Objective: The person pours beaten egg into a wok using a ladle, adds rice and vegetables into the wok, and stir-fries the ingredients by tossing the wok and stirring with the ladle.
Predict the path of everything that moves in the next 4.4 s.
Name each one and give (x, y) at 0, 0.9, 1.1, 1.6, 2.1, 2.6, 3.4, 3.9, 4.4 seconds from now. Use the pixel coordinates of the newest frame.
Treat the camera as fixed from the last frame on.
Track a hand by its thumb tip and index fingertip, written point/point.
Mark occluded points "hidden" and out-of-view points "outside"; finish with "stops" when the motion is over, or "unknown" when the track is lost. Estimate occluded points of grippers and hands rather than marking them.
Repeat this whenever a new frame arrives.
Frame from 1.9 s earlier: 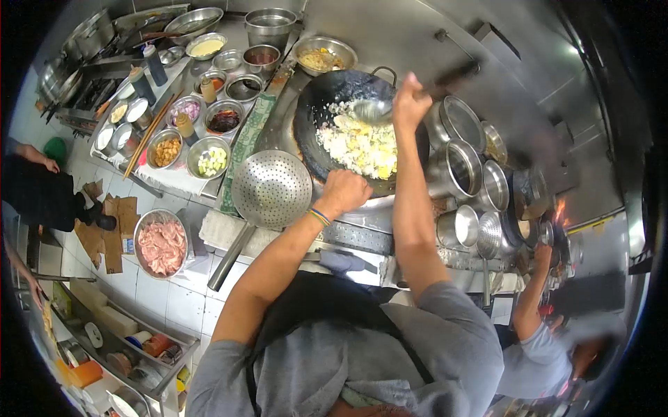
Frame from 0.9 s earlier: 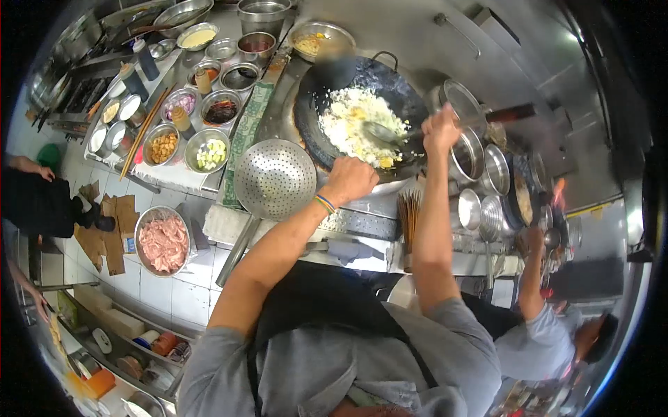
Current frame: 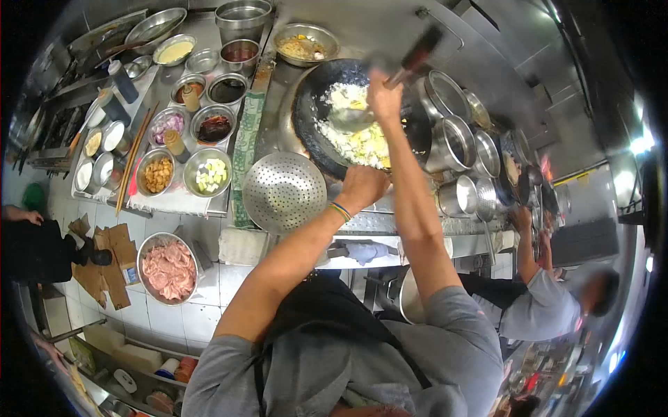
black wok: (361, 122) (363, 124) (363, 124) (368, 123) (375, 134) (372, 141) (365, 124) (369, 128) (378, 142)
long metal ladle with wooden handle: (389, 85) (391, 77) (389, 88) (459, 131) (431, 116) (448, 108) (440, 116) (441, 148) (459, 122)
left hand: (384, 181)/(375, 186) (460, 331)/(458, 324) (508, 300)/(509, 292) (387, 176)/(371, 181) (390, 198)/(375, 204) (383, 217)/(373, 223) (384, 180)/(373, 184) (397, 188)/(385, 197) (386, 218)/(373, 226)
right hand: (372, 70)/(372, 89) (378, 59)/(379, 79) (377, 69)/(374, 82) (458, 103)/(455, 122) (424, 94)/(421, 114) (446, 83)/(445, 102) (434, 96)/(425, 112) (437, 125)/(432, 146) (450, 99)/(451, 120)

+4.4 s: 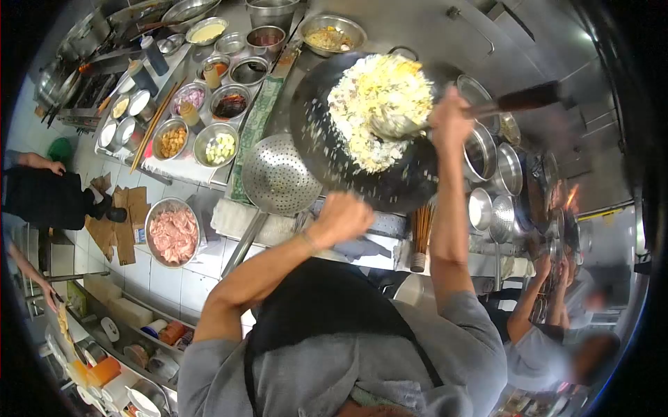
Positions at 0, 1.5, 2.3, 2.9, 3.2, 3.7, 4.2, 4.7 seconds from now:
black wok: (376, 131) (375, 115) (375, 116) (365, 130) (374, 131) (373, 117) (373, 117) (366, 135)
long metal ladle with wooden handle: (461, 115) (408, 107) (470, 129) (452, 99) (466, 122) (444, 103) (444, 118) (457, 103)
left hand: (371, 212)/(357, 218) (378, 171)/(367, 176) (379, 169)/(366, 175) (414, 178)/(396, 183) (370, 215)/(357, 220) (378, 172)/(368, 177) (381, 172)/(368, 177) (408, 183)/(390, 187)
right hand: (452, 88)/(452, 112) (394, 84)/(392, 101) (474, 104)/(460, 115) (443, 74)/(444, 100) (458, 95)/(452, 115) (435, 79)/(432, 100) (446, 96)/(441, 110) (444, 83)/(445, 109)

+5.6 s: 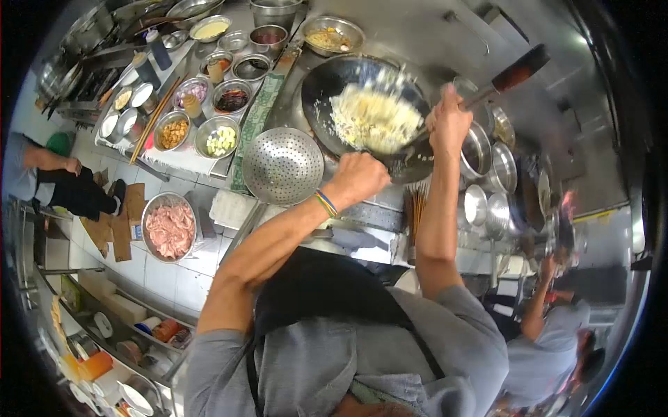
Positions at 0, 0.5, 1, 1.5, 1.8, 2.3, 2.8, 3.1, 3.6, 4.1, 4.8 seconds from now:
long metal ladle with wooden handle: (457, 107) (488, 117) (443, 97) (408, 83) (404, 75) (436, 117) (436, 98) (447, 108) (494, 139) (415, 100) (424, 101)
left hand: (385, 176)/(373, 184) (369, 193)/(358, 200) (379, 162)/(368, 167) (379, 165)/(368, 170) (378, 164)/(368, 168) (378, 162)/(367, 167) (373, 194)/(361, 198) (397, 163)/(383, 166) (375, 164)/(375, 162) unknown
right hand: (450, 85)/(447, 106) (487, 90)/(477, 112) (443, 72)/(434, 88) (400, 63)/(397, 79) (390, 61)/(389, 78) (424, 95)/(422, 113) (424, 76)/(421, 95) (441, 89)/(436, 107) (515, 118)/(493, 127) (409, 79)/(406, 97) (415, 80)/(415, 95)

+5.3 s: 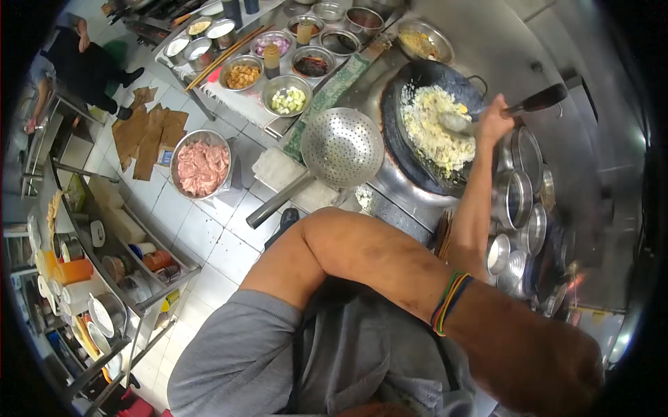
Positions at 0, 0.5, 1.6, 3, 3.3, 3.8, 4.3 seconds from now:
black wok: (440, 125) (440, 125) (429, 129) (434, 147) (436, 144) (435, 146) (437, 125)
long metal ladle with wooden handle: (499, 113) (490, 115) (522, 166) (542, 163) (515, 144) (543, 151) (503, 139)
right hand: (498, 97)/(492, 110) (487, 95)/(483, 108) (539, 141)/(529, 152) (570, 140)/(557, 164) (536, 122)/(524, 142) (559, 130)/(547, 149) (501, 115)/(495, 132)

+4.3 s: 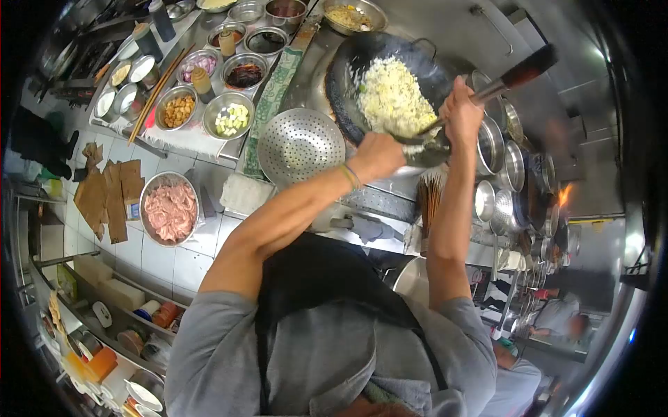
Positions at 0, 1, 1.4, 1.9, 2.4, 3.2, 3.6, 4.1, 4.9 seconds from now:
black wok: (390, 99) (394, 109) (391, 117) (396, 111) (396, 98) stops
long metal ladle with wooden handle: (467, 102) (488, 109) (497, 117) (534, 134) (469, 110) (450, 182) (461, 184) (507, 201) (504, 181)
tan seasoning shaker bottle: (202, 83) (202, 83) (202, 83) (202, 83) (202, 83) (202, 83) (199, 82) (353, 27) (356, 28)
left hand: (401, 159)/(389, 161) (420, 164)/(404, 165) (376, 197)/(363, 202) (385, 183)/(371, 189) (403, 151)/(388, 154) (213, 99)/(199, 93) (214, 86)/(193, 76) (345, 32)/(362, 19) (357, 36)/(368, 26)
right hand: (459, 78)/(457, 97) (478, 84)/(476, 103) (490, 88)/(483, 108) (532, 105)/(518, 123) (461, 87)/(451, 101) (451, 170)/(440, 183) (455, 163)/(440, 170) (502, 180)/(482, 185) (495, 154)/(480, 164)

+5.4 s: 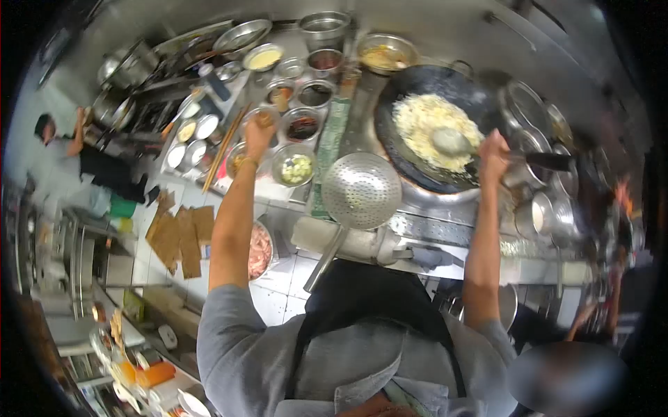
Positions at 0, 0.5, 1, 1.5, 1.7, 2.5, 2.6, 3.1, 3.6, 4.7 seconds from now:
black wok: (439, 128) (439, 128) (441, 127) (436, 141) (431, 126) (439, 142) (442, 146) (444, 133) (440, 129) (439, 140)
long metal ladle with wooden handle: (501, 155) (499, 144) (510, 219) (510, 219) (510, 219) (510, 219) (510, 219) (510, 219) (465, 134) (547, 131)
left hand: (275, 124)/(264, 116) (360, 130)/(356, 119) (454, 182)/(438, 180) (460, 219)/(451, 222) (462, 202)/(455, 210) (472, 213)/(465, 218) (473, 222)/(464, 225) (459, 183)/(439, 188) (453, 181)/(439, 185) (449, 201)/(439, 212)
right hand: (495, 134)/(487, 143) (481, 124)/(476, 140) (464, 274)/(466, 264) (466, 262)/(462, 258) (465, 260)/(461, 256) (464, 259)/(456, 256) (459, 259)/(452, 256) (469, 207)/(485, 194) (466, 111)/(467, 131) (566, 105)/(555, 133)

